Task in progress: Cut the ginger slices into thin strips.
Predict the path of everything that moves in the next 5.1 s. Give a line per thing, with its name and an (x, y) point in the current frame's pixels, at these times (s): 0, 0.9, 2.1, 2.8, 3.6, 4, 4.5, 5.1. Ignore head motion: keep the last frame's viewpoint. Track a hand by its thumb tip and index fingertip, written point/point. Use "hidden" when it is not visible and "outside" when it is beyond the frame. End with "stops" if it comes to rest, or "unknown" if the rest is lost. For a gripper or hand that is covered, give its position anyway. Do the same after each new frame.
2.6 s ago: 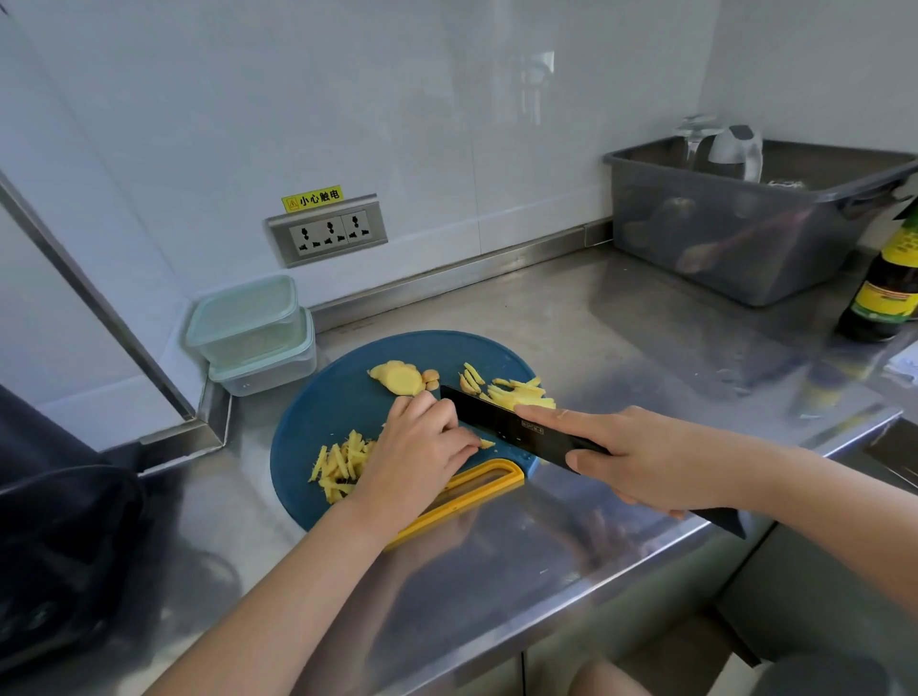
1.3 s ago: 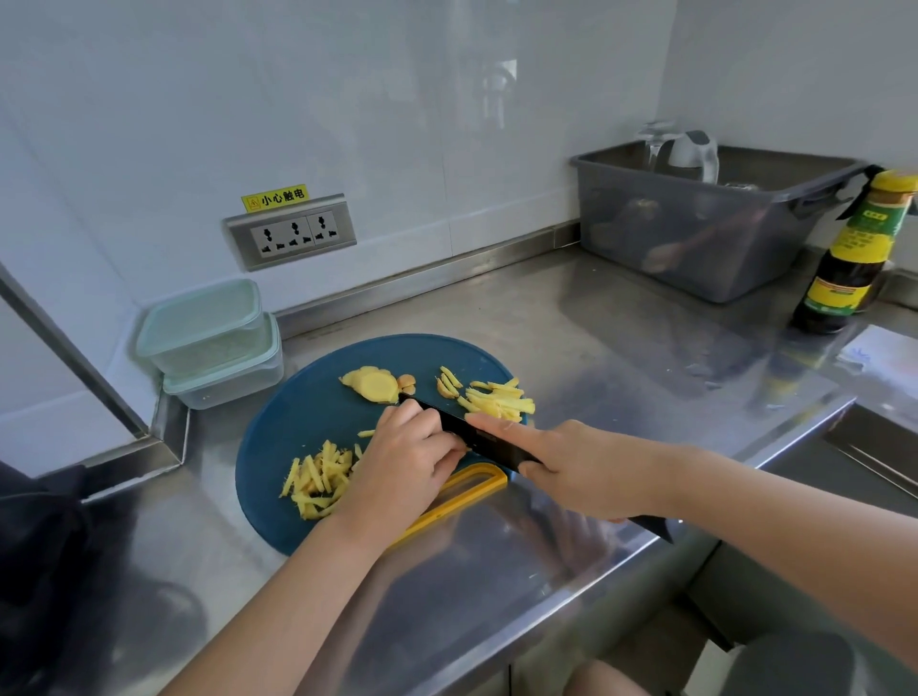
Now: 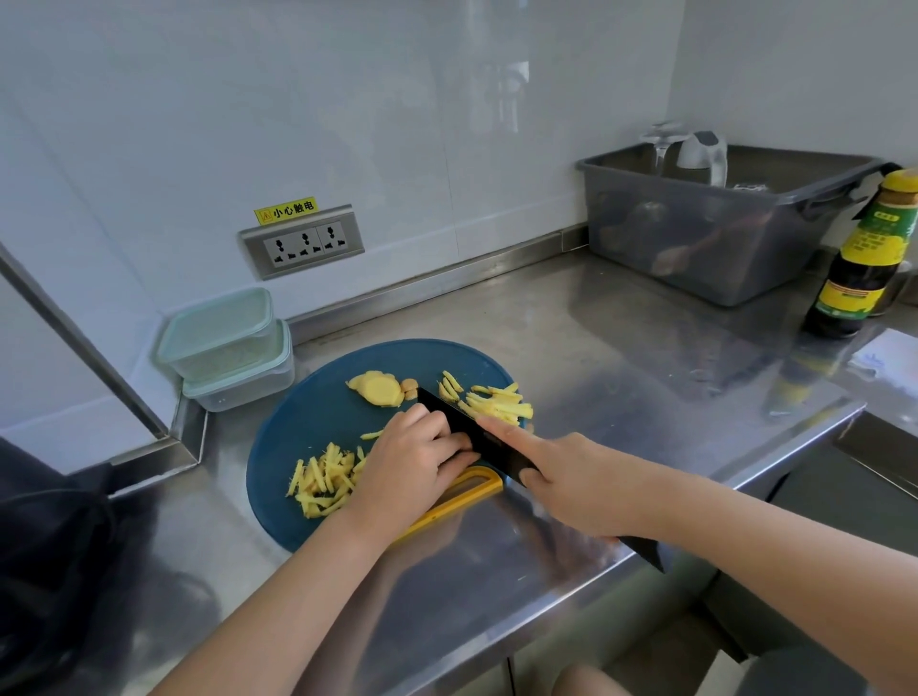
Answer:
black kitchen knife: (519, 465) (551, 438) (596, 363) (562, 361) (559, 360) (516, 375) (499, 381) (498, 381)
bunch of ginger strips: (498, 403) (498, 403) (518, 410) (402, 437) (391, 438) stops
large ginger slice: (379, 389) (379, 389) (379, 389) (379, 389) (379, 389) (381, 387) (372, 394) (339, 351)
left hand: (475, 448)/(473, 444) (479, 448)/(483, 444) (526, 416)/(524, 406) (416, 440)/(421, 439) (457, 441)/(450, 443) (386, 392)/(392, 398) (383, 412)/(386, 384) (344, 352)/(348, 341)
right hand: (513, 456)/(470, 403) (545, 430)/(508, 377) (587, 354)/(561, 300) (554, 355)/(526, 303) (551, 354)/(522, 303) (505, 372)/(475, 324) (486, 375)/(462, 336) (487, 376)/(464, 335)

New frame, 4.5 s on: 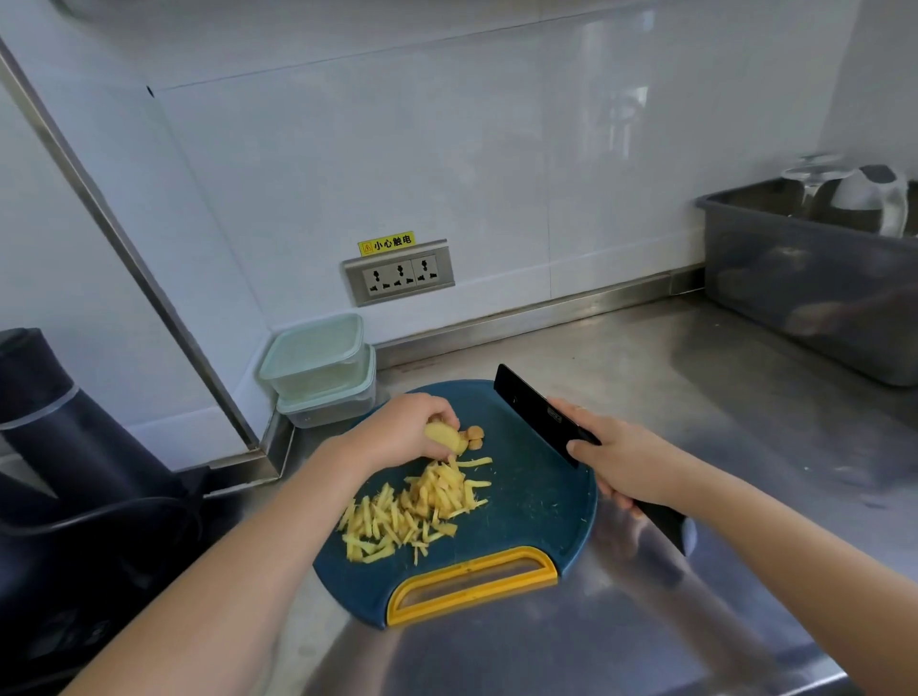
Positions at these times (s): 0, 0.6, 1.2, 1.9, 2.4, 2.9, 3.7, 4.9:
black kitchen knife: (582, 445) (582, 444) (621, 447) (619, 443) (620, 445) (622, 444) (609, 440) (610, 446)
large ginger slice: (445, 436) (417, 388) (536, 460) (536, 460) (542, 463) stops
oval ginger slice: hidden (422, 430) (422, 430) (538, 425) (536, 450) (541, 453) stops
small ginger slice: hidden (453, 442) (453, 442) (453, 442) (453, 442) (453, 442) (454, 442) (539, 451)
left hand: (454, 456)/(461, 426) (423, 389)/(428, 377) (527, 425)/(515, 413) (548, 437)/(536, 405) (543, 466)/(553, 428) (551, 468)/(556, 432) (460, 451)/(464, 422) (550, 451)/(543, 429)
right hand: (569, 436)/(545, 388) (570, 437)/(548, 387) (608, 436)/(584, 389) (608, 436)/(584, 387) (610, 437)/(585, 389) (610, 437)/(586, 387) (599, 433)/(572, 382) (596, 434)/(567, 388)

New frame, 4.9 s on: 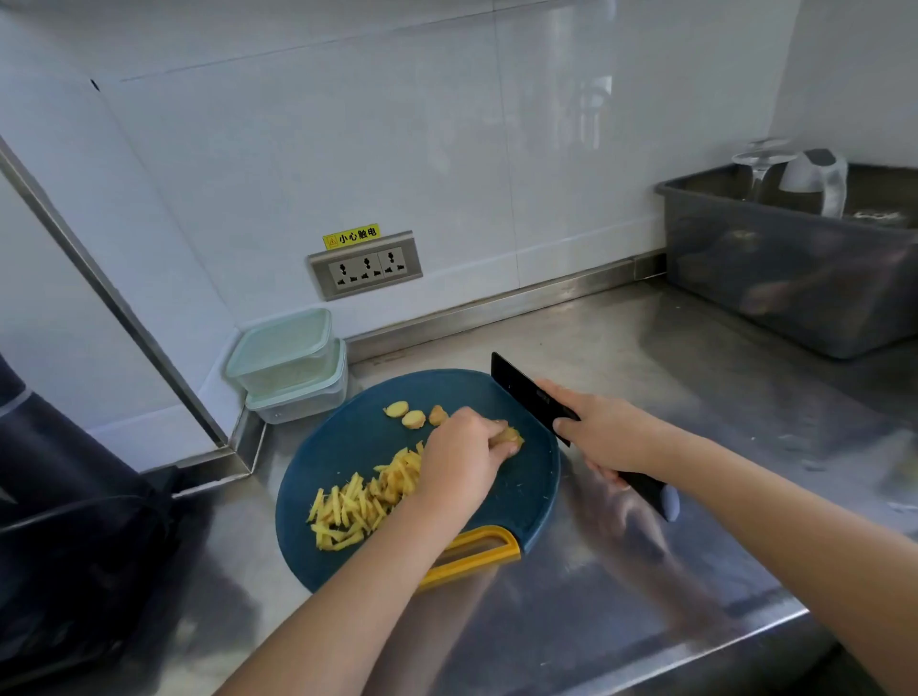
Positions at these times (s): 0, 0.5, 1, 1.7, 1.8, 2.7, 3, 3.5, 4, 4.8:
black kitchen knife: (571, 426) (550, 452) (543, 445) (540, 451) (539, 453) (556, 454) (548, 454) (558, 451) (558, 452) (537, 442)
left hand: (515, 434)/(509, 414) (516, 431)/(518, 422) (510, 429)/(509, 424) (512, 430)/(511, 426) (511, 429)/(510, 425) (508, 432)/(508, 427) stops
right hand: (557, 415)/(530, 372) (533, 434)/(513, 394) (531, 427)/(508, 388) (525, 440)/(505, 393) (523, 445)/(509, 394) (545, 438)/(520, 394) (534, 435)/(511, 391) (548, 435)/(522, 391) (544, 429)/(516, 391) (526, 427)/(505, 386)

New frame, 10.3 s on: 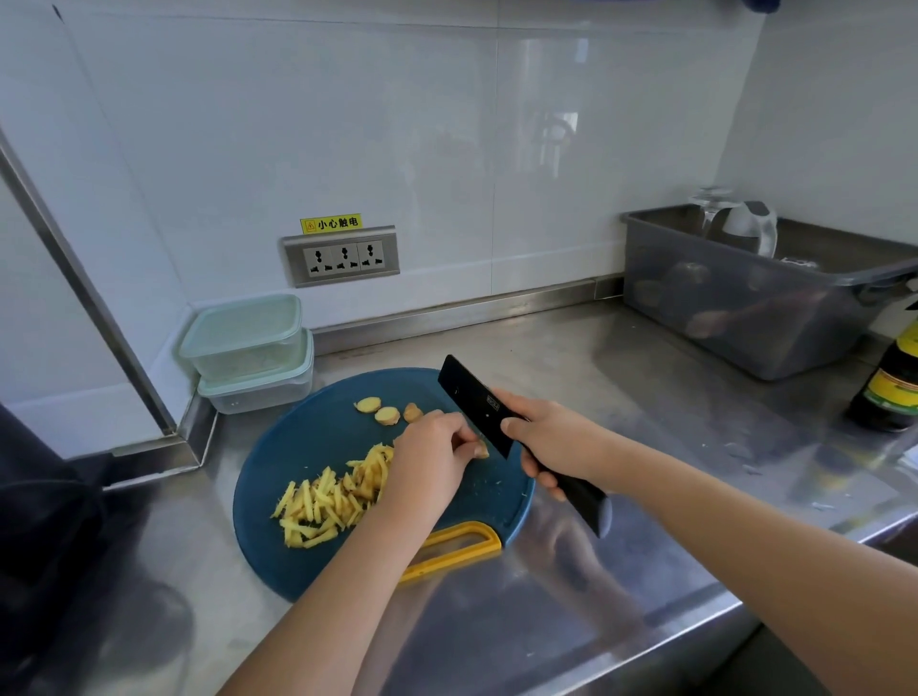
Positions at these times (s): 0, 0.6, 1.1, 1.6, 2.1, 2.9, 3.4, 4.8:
black kitchen knife: (516, 436) (517, 447) (507, 455) (502, 440) (514, 440) (511, 447) (490, 444) (505, 440)
right hand: (505, 420)/(481, 384) (504, 430)/(478, 391) (497, 440)/(470, 398) (496, 426)/(477, 386) (503, 421)/(469, 388) (500, 429)/(473, 393) (486, 428)/(467, 390) (494, 422)/(468, 387)

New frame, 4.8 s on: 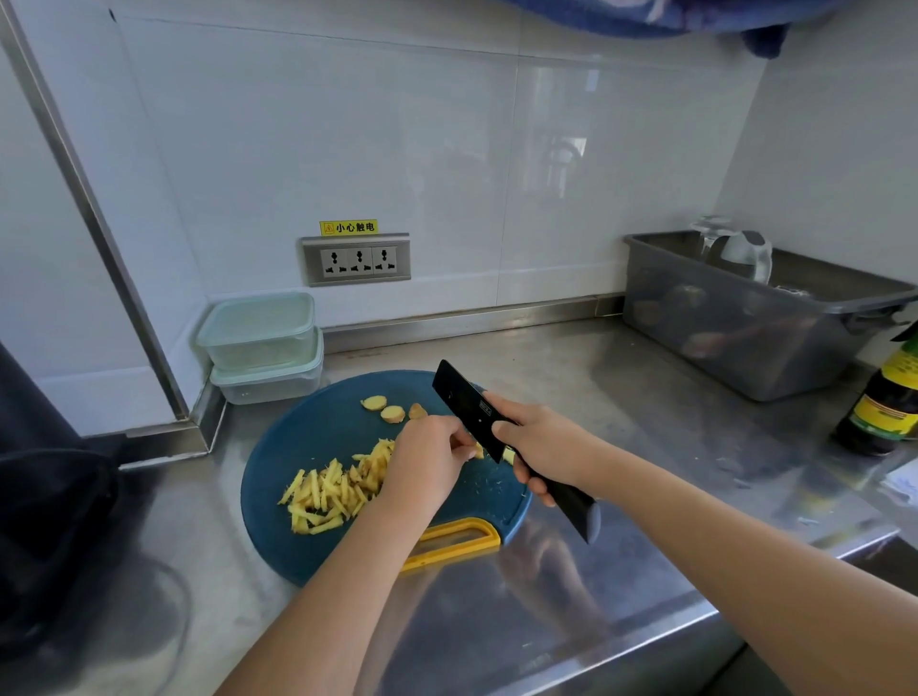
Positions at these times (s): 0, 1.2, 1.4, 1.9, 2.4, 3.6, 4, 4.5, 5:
black kitchen knife: (508, 441) (493, 449) (490, 450) (493, 444) (506, 459) (511, 453) (509, 454) (501, 454) (495, 457)
right hand: (499, 422)/(475, 388) (485, 435)/(466, 392) (481, 437)/(466, 393) (486, 432)/(466, 392) (501, 448)/(478, 400) (501, 438)/(477, 396) (497, 441)/(474, 399) (492, 443)/(466, 399) (489, 445)/(466, 399)

